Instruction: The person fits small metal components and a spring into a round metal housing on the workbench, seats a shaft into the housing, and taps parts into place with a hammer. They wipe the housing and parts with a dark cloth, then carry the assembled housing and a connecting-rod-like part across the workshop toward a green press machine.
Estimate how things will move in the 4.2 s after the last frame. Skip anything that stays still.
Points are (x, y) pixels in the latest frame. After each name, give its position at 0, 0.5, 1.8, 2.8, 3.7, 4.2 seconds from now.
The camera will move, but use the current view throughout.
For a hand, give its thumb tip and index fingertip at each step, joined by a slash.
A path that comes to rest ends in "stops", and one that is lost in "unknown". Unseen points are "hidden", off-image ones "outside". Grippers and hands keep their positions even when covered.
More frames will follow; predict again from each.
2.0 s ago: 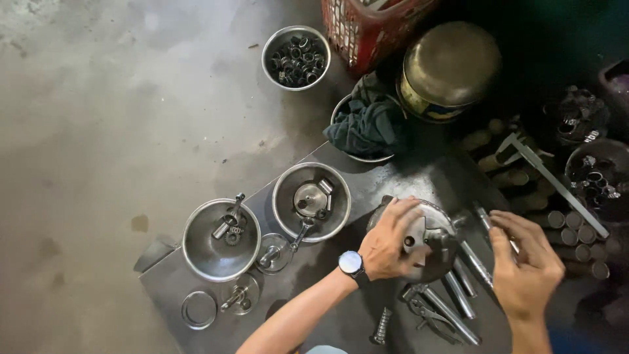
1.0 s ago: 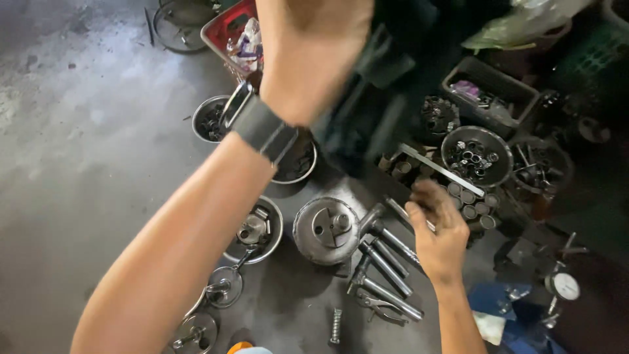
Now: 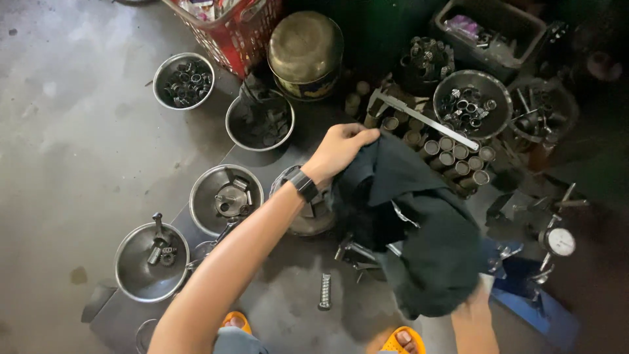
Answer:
dark cloth: (413, 226) (424, 230) (381, 230) (373, 241) stops
round crank half with shaft and pin: (311, 204) (311, 204) (338, 240) (316, 204) stops
steel connecting rod: (226, 230) (226, 230) (226, 230) (226, 230) (244, 224) (253, 220)
left hand: (376, 135)/(376, 144) (351, 137)/(346, 134) (353, 251)/(345, 216) (314, 199)/(310, 182) (253, 233)/(247, 227) (258, 235)/(256, 221)
right hand: (476, 253)/(465, 241) (430, 256)/(446, 229) (365, 237)/(368, 231) (385, 227)/(383, 225) (380, 233)/(381, 226) (383, 238)/(381, 228)

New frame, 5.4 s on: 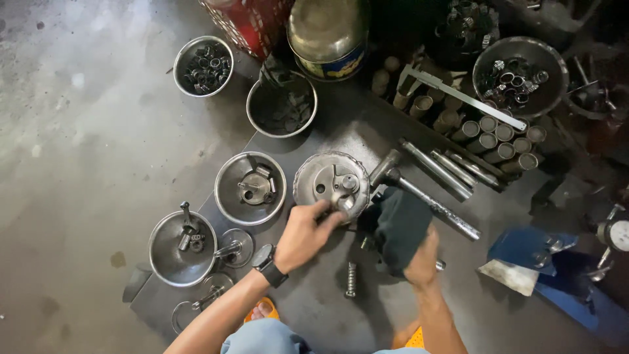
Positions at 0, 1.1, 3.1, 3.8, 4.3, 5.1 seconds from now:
dark cloth: (401, 228) (385, 246) (321, 103) (209, 107) (210, 102) (210, 102)
round crank half with shaft and pin: (336, 185) (336, 185) (336, 185) (336, 185) (336, 185) (317, 175)
steel connecting rod: (339, 205) (383, 218) (196, 244) (218, 233) (322, 171) (325, 172)
left hand: (341, 215)/(335, 212) (366, 243)/(359, 239) (217, 246)/(205, 242) (178, 238)/(233, 214) (281, 200)/(315, 211) (333, 187)/(330, 159)
right hand: (398, 228)/(396, 213) (394, 219)/(395, 201) (415, 81)/(425, 38) (253, 121)/(255, 100) (329, 183)/(320, 174) (341, 184)/(337, 165)

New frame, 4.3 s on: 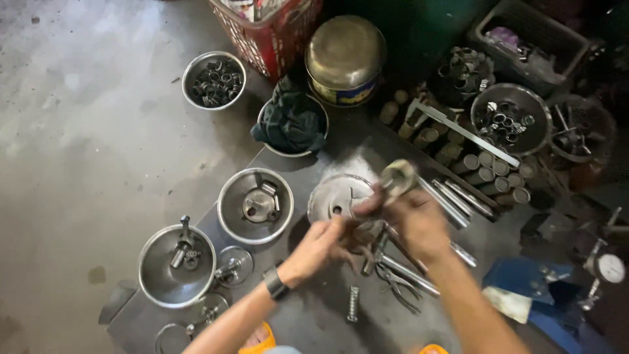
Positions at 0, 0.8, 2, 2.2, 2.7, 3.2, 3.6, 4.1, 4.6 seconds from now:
round crank half with shaft and pin: (346, 202) (356, 193) (410, 218) (436, 252) (435, 310) (436, 282) (438, 280) (384, 243) (334, 224)
steel connecting rod: (387, 189) (375, 194) (476, 211) (426, 221) (447, 300) (456, 266) (464, 267) (394, 211) (371, 221)
left hand: (334, 214)/(360, 228) (372, 206)/(370, 179) (376, 241)/(387, 229) (377, 252)/(395, 253) (422, 310)/(432, 291) (443, 280)/(432, 256) (438, 282)/(432, 258) (353, 197)/(399, 215) (295, 201)/(318, 196)
right hand: (385, 202)/(373, 192) (379, 204)/(376, 185) (508, 168)/(491, 163) (480, 133)/(449, 153) outside/(509, 289) (591, 282)/(477, 248) (566, 272)/(485, 247) (451, 208)/(422, 196) (383, 172)/(376, 156)

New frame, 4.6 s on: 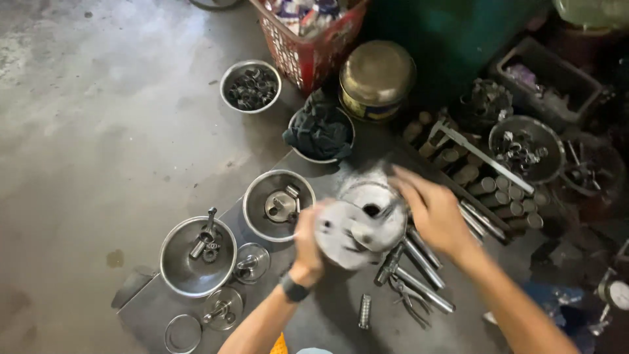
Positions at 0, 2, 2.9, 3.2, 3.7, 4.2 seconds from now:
round crank half with shaft and pin: (347, 234) outside (387, 205) (384, 209) (384, 215) (386, 217)
steel connecting rod: (381, 234) outside (407, 208) (407, 207) (415, 197) (415, 197)
left hand: (313, 210)/(334, 207) outside (382, 208)/(379, 178) (384, 241)/(376, 191) (402, 229)/(390, 200) (404, 227)/(394, 204)
right hand: (396, 187)/(390, 173) (413, 165)/(415, 138) (393, 219)/(407, 196) (398, 220)/(405, 188) (422, 230)/(430, 197) (441, 240)/(445, 221)

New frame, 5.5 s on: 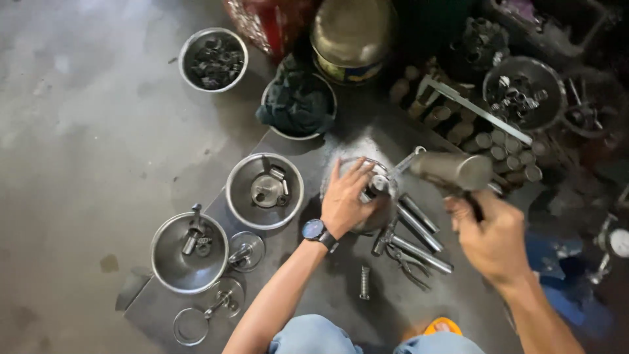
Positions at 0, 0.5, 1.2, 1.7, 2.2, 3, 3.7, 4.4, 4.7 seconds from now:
round crank half with shaft and pin: (369, 189) (365, 191) (368, 197) (367, 225) (323, 239) (382, 264) (418, 208) (479, 232) outside
steel connecting rod: (400, 167) (400, 167) (384, 196) (407, 216) (342, 239) (401, 260) (445, 177) hidden hidden
metal-handled hammer: (462, 185) (432, 207) (458, 253) stops
round crank half with pin hole: (266, 191) (266, 191) (266, 191) (266, 191) (266, 191) (266, 191) (266, 186) (184, 138) outside
left hand: (382, 199)/(375, 175) (382, 200)/(374, 176) (374, 205)/(361, 170) (331, 205)/(364, 191) (298, 210)/(314, 199) (348, 220)/(370, 217) (274, 175)/(270, 168) (166, 142)/(174, 173) outside
right hand: (450, 200)/(450, 194) (418, 203)/(423, 184) (371, 208)/(375, 182) (417, 217)/(417, 179) (405, 338)/(378, 313) (348, 211)/(342, 160) (422, 227)/(420, 177) (509, 203)/(469, 197) unknown

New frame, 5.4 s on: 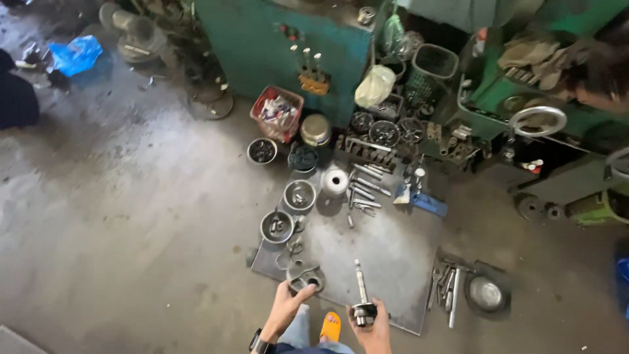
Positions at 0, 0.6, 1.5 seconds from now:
round crank half with shaft and pin: (364, 309) (300, 266) (298, 159)
round crank half with pin hole: (306, 277) (176, 255) (222, 136)
left hand: (311, 287)/(313, 283) (182, 267)/(187, 268) (224, 143)/(229, 146)
right hand: (374, 299)/(367, 305) (310, 259)/(307, 263) (304, 158)/(311, 156)

